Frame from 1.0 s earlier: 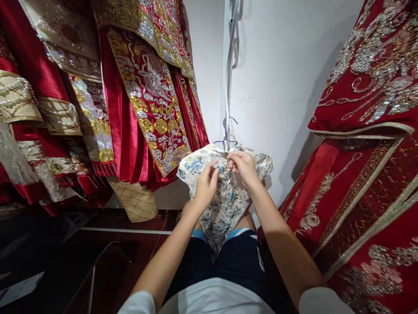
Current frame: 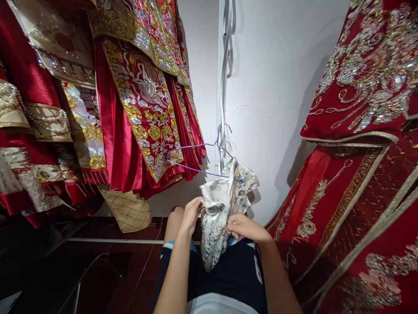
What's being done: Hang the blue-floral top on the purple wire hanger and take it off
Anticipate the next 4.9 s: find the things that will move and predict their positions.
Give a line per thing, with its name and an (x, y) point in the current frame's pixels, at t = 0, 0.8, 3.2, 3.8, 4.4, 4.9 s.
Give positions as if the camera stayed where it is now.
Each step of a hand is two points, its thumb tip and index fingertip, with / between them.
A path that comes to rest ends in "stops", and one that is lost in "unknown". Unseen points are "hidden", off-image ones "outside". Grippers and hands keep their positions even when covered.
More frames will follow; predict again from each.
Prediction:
blue-floral top: (221, 209) (221, 228) (219, 202) (203, 219) (190, 225) (215, 197)
purple wire hanger: (212, 155) (212, 155) (218, 150) (176, 160) (197, 175) (219, 157)
right hand: (224, 227)/(230, 232) (238, 196)/(236, 192) (275, 170)/(253, 171) (242, 218)/(216, 208) (260, 176)/(254, 181) (262, 157)/(257, 163)

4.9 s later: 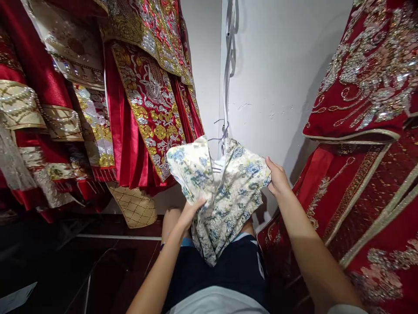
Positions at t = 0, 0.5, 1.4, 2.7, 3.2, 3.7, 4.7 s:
blue-floral top: (219, 194) (219, 196) (219, 192) (217, 190) (224, 207) (233, 229) (217, 215)
left hand: (206, 199)/(201, 189) (216, 215)/(207, 202) (227, 214)/(229, 214) (185, 144)/(190, 148) (206, 193)/(211, 197) (241, 204)/(242, 192) (200, 201)/(195, 203)
right hand: (265, 155)/(260, 160) (227, 205)/(229, 216) (226, 208)/(230, 216) (224, 186)/(227, 193) (232, 210)/(237, 218) (242, 193)/(226, 199) (236, 172)/(231, 160)

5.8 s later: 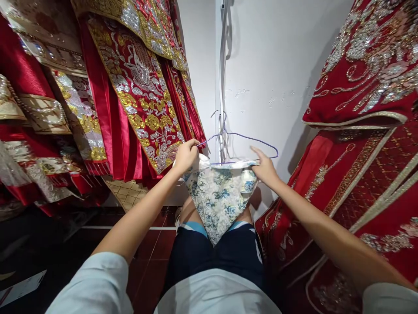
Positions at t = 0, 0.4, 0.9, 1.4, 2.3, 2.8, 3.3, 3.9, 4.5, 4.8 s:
blue-floral top: (219, 196) (225, 193) (226, 186) (225, 187) (214, 185) (206, 184) (207, 187) (208, 185) (210, 181) (213, 181)
purple wire hanger: (226, 144) (227, 143) (223, 136) (223, 138) hidden hidden (216, 139) stops
left hand: (195, 148)/(202, 148) (198, 149)/(201, 153) (187, 148)/(187, 143) (186, 151)/(189, 149) unknown
right hand: (253, 169)/(248, 150) (263, 162)/(273, 143) (257, 155)/(256, 162) (264, 147)/(257, 151) (233, 183)/(229, 163) (237, 185)/(229, 186) (218, 194)/(223, 198) (220, 194)/(221, 203) (223, 147)/(221, 150) (219, 148)/(217, 153)

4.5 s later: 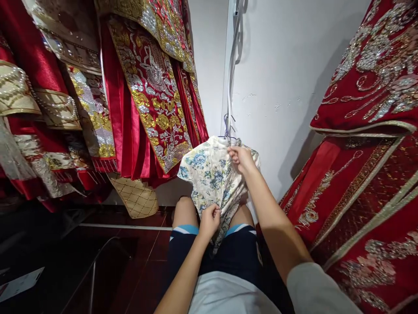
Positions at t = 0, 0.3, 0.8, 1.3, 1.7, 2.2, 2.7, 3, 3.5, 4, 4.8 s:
blue-floral top: (216, 181) (219, 181) (217, 187) (222, 187) (227, 191) (229, 226) (217, 227) (224, 230) (213, 205) (218, 194) (217, 196)
purple wire hanger: (228, 137) (228, 137) (228, 137) (228, 137) (228, 137) (228, 137) (228, 137) (228, 137) (228, 137) (231, 147) (232, 148)
left hand: (221, 211)/(219, 215) (217, 188)/(217, 181) (216, 138)/(218, 141) (190, 179)/(190, 182) (210, 188)/(210, 192) (236, 194)/(239, 197) (225, 196)/(229, 195) (215, 207)/(205, 219) (191, 190)/(183, 197) (195, 171)/(190, 178) (196, 152)/(199, 153)
right hand: (229, 148)/(228, 152) (225, 149)/(224, 154) (225, 159)/(226, 165) (229, 187)/(229, 194) (236, 195)/(237, 203) (226, 215)/(226, 208) (224, 204)/(215, 201) (224, 207)/(227, 208) (236, 167)/(232, 156) (245, 167)/(240, 167) (239, 167)/(240, 172)

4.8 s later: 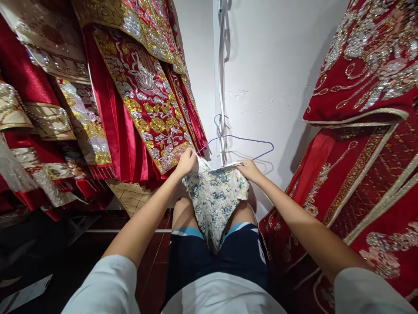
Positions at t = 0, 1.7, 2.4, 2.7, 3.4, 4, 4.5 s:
blue-floral top: (216, 197) (222, 180) (173, 235) (220, 189) (221, 189) (214, 188) (221, 182)
purple wire hanger: (226, 148) (217, 131) (181, 185) (231, 141) (224, 144) stops
left hand: (192, 154)/(196, 155) (195, 140)/(191, 148) (210, 158)/(220, 171) (181, 172)/(201, 176) (216, 211)/(211, 204) (208, 214)/(203, 207) (226, 199)/(227, 198)
right hand: (236, 166)/(237, 171) (268, 138)/(265, 141) (242, 176)/(236, 181) (276, 155)/(269, 160) (245, 186)/(245, 188) (226, 191)/(229, 198) (223, 182)/(226, 189)

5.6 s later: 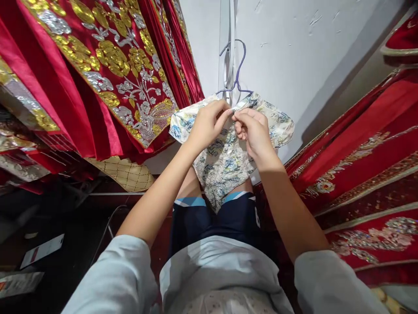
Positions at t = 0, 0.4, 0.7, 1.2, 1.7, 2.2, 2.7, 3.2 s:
blue-floral top: (225, 150) (214, 134) (226, 142) (264, 153) (240, 197) (230, 203) (238, 222) (241, 189)
left hand: (234, 110)/(234, 113) (166, 104)/(171, 109) (176, 142)/(176, 133) (230, 154)/(229, 157) (244, 200)/(236, 167) (247, 227)/(251, 194) (224, 196)/(231, 185) (203, 182)/(190, 184)
right hand: (234, 113)/(235, 118) (226, 153)/(229, 161) (223, 162)/(225, 170) (240, 179)/(240, 184) unknown

